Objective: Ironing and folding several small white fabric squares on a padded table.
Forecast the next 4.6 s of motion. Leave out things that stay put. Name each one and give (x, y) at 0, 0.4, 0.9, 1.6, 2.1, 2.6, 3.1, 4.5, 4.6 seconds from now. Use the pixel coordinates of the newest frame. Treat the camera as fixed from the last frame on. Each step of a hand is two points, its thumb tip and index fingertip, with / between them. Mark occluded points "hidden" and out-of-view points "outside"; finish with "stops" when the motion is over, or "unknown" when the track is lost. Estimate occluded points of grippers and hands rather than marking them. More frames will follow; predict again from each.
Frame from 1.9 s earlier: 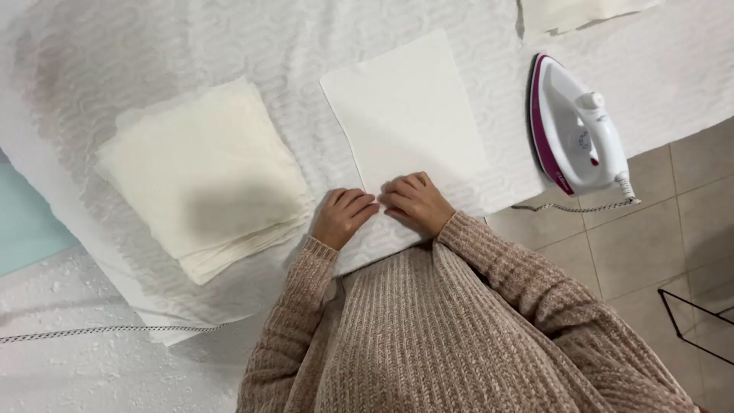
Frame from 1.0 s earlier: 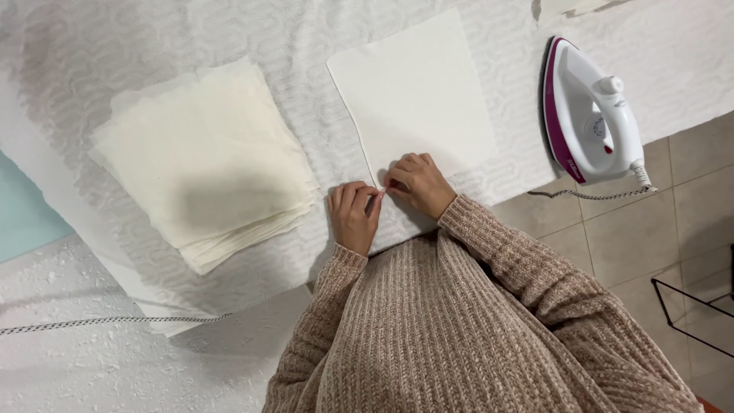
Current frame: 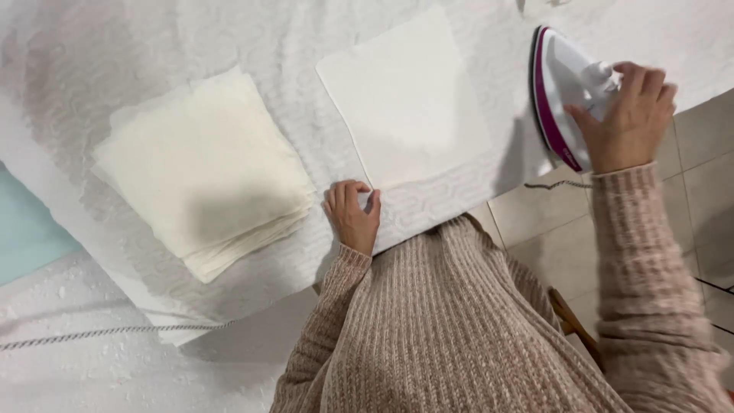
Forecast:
white and magenta iron: (573, 103) (538, 163) (426, 213) (428, 211) (455, 207) (478, 213) (474, 197) (481, 190) (480, 188)
white fabric square: (404, 99) (405, 94) (400, 90) (401, 87) (401, 86) (397, 84) (391, 82) (404, 85) (404, 85)
left hand: (379, 192)/(368, 190) (375, 187)/(369, 187) (369, 182)/(369, 179) (360, 199)/(373, 186) (361, 205)/(376, 186) (357, 201)/(377, 182) (361, 198)/(374, 176) (422, 189)/(430, 162) (428, 189)/(437, 162)
right hand: (570, 104)/(619, 65) (544, 177)/(557, 161) (417, 231)/(435, 222) (415, 229)/(436, 224) (446, 222)/(465, 223) (469, 226)/(486, 228) (467, 210)/(483, 218) (467, 204)/(483, 212) (468, 203)/(484, 209)

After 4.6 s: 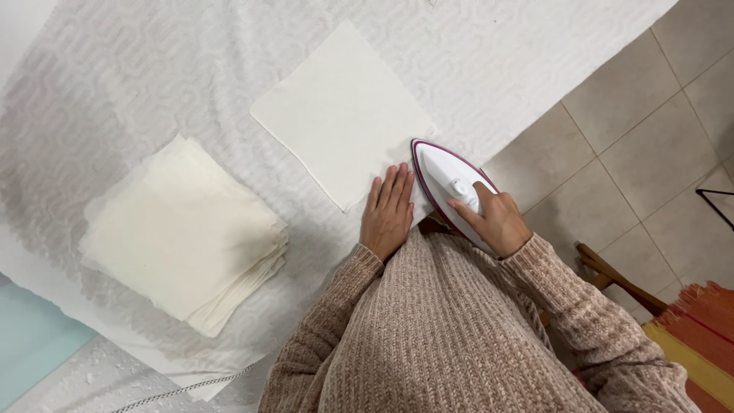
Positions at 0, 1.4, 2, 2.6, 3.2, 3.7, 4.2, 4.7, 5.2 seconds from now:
white and magenta iron: (454, 190) (473, 181) (467, 178) (450, 180) (448, 183) (431, 189) (398, 200) (411, 183) (512, 127)
white fabric square: (345, 118) (345, 118) (345, 118) (345, 118) (345, 118) (345, 118) (345, 118) (345, 118) (372, 110)
left hand: (411, 198)/(411, 171) (424, 176)/(421, 145) (424, 175)/(420, 144) (384, 227)/(373, 199) (375, 236)/(362, 210) (364, 238)/(344, 214) (356, 247)/(343, 221) (339, 221)/(324, 195) (342, 146)/(328, 128)
right hand: (452, 203)/(471, 203) (470, 191)/(489, 193) (464, 189)/(483, 187) (446, 192)/(463, 184) (445, 196)/(463, 180) (430, 204)/(445, 186) (390, 216)/(409, 203) (409, 198)/(427, 179) (446, 145)/(458, 110)

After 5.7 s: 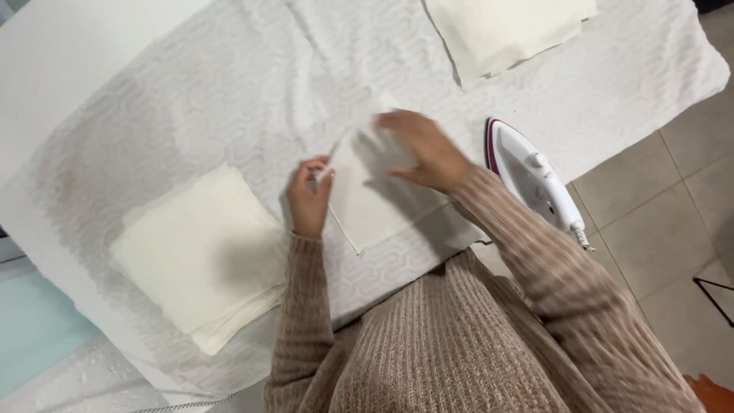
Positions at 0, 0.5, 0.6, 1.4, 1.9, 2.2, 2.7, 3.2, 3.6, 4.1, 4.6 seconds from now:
white fabric square: (378, 184) (304, 173) (323, 176) (337, 152) (308, 148) (252, 109) (344, 171) (352, 185) stops
left hand: (335, 173)/(327, 169) (267, 133)/(267, 116) (313, 101)/(321, 85) (397, 203)/(381, 181) (317, 171)/(323, 154) (205, 143)/(218, 120) (335, 234)/(343, 230) (348, 255)/(351, 252) (355, 259)/(354, 256) (365, 249)/(371, 238) (388, 241)/(386, 239)
right hand: (380, 172)/(377, 126) (348, 214)/(343, 192) (339, 215)/(338, 189) (396, 168)/(405, 175) (365, 111)/(368, 112) (331, 56)/(339, 46) (435, 192)/(434, 186) (446, 217)/(439, 210) (441, 210)/(437, 210) (408, 233)/(404, 228) (401, 232)/(402, 231)

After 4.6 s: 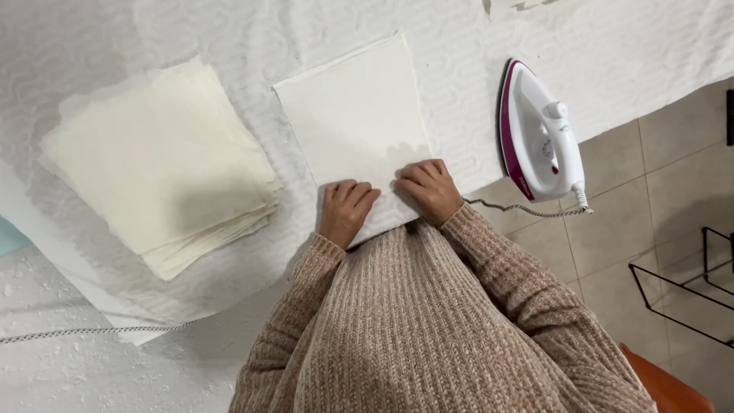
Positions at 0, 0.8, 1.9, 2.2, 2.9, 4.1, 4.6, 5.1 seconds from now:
white and magenta iron: (539, 133) (539, 133) (536, 134) (510, 170) (483, 173) (460, 177) (445, 179) (415, 186)
left hand: (377, 193)/(375, 190) (413, 177)/(416, 175) (413, 174)/(429, 166) (414, 176)/(427, 170) (384, 191)/(383, 186) (341, 208)/(337, 209) (338, 209)/(328, 212) (338, 206)/(327, 210)
right hand: (394, 184)/(395, 184) (433, 172)/(435, 166) (533, 132)/(558, 131) (513, 186)/(533, 160) (471, 200)/(495, 184) (451, 203)/(473, 183) (432, 209)/(455, 190) (406, 213)/(427, 196)

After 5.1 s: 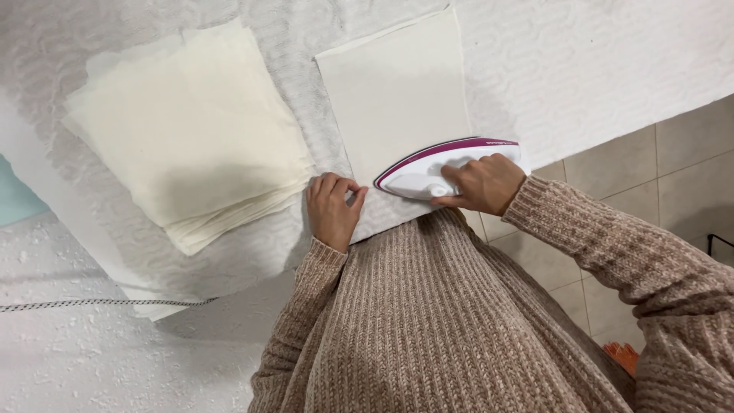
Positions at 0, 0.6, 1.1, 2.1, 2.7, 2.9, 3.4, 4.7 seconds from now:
white and magenta iron: (445, 170) (460, 172) (447, 185) (450, 184) (520, 170) (541, 167) (481, 177) (555, 67)
white fabric square: (397, 98) (399, 97) (402, 96) (407, 92) (407, 92) (407, 92) (407, 92) (374, 89)
left hand: (364, 188)/(353, 192) (363, 190)/(353, 193) (363, 189)/(354, 192) (367, 208)/(374, 203) (367, 202)/(377, 198) (370, 200)/(380, 198) (365, 195)/(374, 190) (419, 18)/(423, 3)
right hand: (434, 197)/(457, 181) (448, 198)/(473, 182) (435, 209)/(459, 194) (434, 204)/(459, 194) (516, 182)/(540, 173) (540, 175)/(563, 168) (469, 191)/(487, 185) (543, 72)/(572, 57)

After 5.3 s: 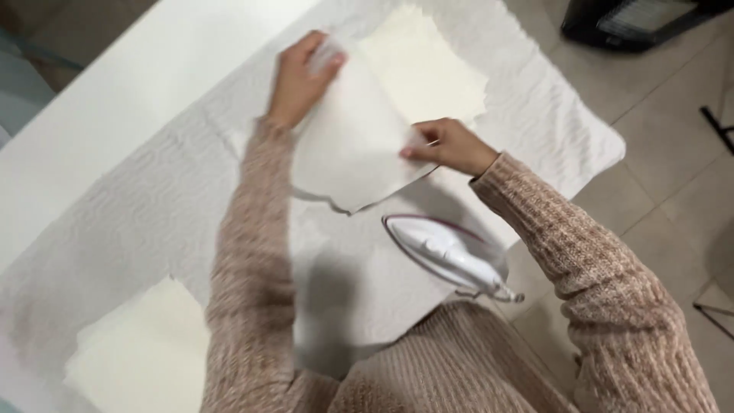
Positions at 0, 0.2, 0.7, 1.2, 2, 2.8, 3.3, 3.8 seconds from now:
white and magenta iron: (444, 254) (444, 254) (450, 246) (444, 253) (473, 251) stops
white fabric square: (356, 138) (411, 113) (431, 92) stops
white fabric square: (147, 350) (147, 350) (147, 350) (147, 350) (153, 386) (174, 404) (353, 314) (339, 294)
left hand: (346, 60)/(340, 48) (400, 40)/(395, 19) (312, 255)/(307, 247) (238, 392)/(222, 388) (226, 409)/(221, 403) outside (259, 311)/(259, 317) (287, 344)/(295, 345)
right hand: (408, 158)/(405, 148) (446, 121)/(446, 118) (483, 261)/(473, 218) (457, 246)/(454, 233) (239, 393)/(234, 389) (255, 389)/(254, 392) (462, 324)/(459, 328) (426, 333)/(421, 332)

